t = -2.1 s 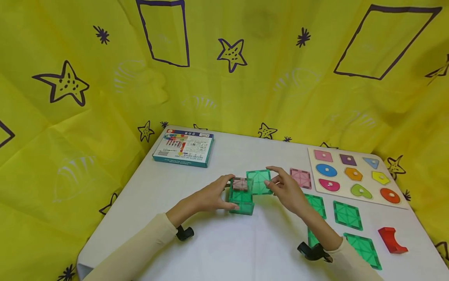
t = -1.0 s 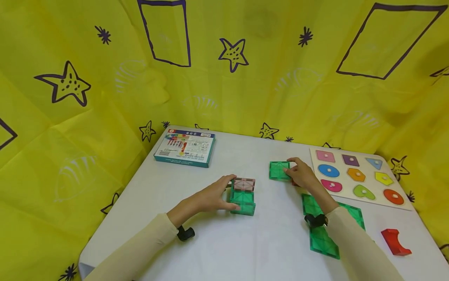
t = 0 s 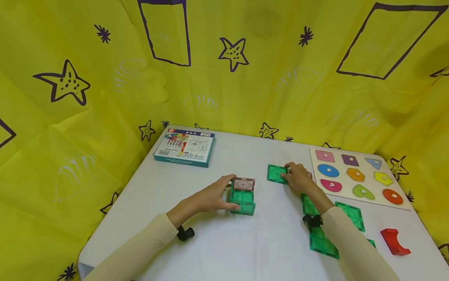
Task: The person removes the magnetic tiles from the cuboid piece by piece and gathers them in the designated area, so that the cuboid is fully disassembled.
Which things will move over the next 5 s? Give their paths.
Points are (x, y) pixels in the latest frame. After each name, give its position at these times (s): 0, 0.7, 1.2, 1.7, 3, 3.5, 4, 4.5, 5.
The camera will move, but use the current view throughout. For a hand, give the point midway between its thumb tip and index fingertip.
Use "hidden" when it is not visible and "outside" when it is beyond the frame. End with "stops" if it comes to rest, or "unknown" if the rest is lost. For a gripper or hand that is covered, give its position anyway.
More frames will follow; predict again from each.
pink square magnetic tile: (243, 185) (243, 185) (243, 185) (243, 185) (251, 184) (268, 188) (278, 195) stops
right hand: (287, 171) (284, 169) (257, 172) (247, 180) (258, 180) (274, 182) (285, 188) (286, 192) (278, 189)

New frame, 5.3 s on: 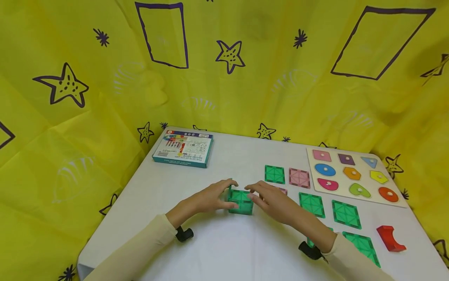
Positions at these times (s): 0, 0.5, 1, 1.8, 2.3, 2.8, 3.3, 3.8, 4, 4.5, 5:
green square magnetic tile: (242, 208) (241, 208) (241, 209) (243, 208) (250, 208) (280, 224) (285, 230) (284, 230) (282, 231) stops
right hand: (252, 194) (244, 205) (245, 207) (249, 206) (258, 204) (287, 216) (291, 222) (291, 223) (291, 223) (290, 221) (266, 207)

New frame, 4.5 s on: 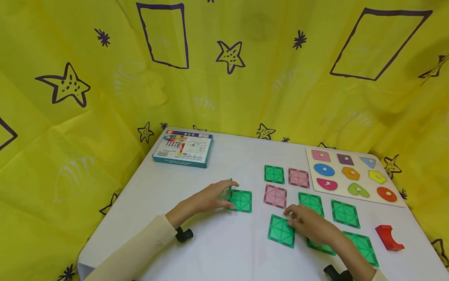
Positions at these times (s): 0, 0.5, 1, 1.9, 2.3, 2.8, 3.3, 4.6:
green square magnetic tile: (241, 201) (241, 201) (240, 200) (241, 199) (248, 191) (250, 173) stops
right hand: (289, 220) (266, 207) (245, 199) (246, 202) (253, 192) (253, 175) (253, 173) unknown

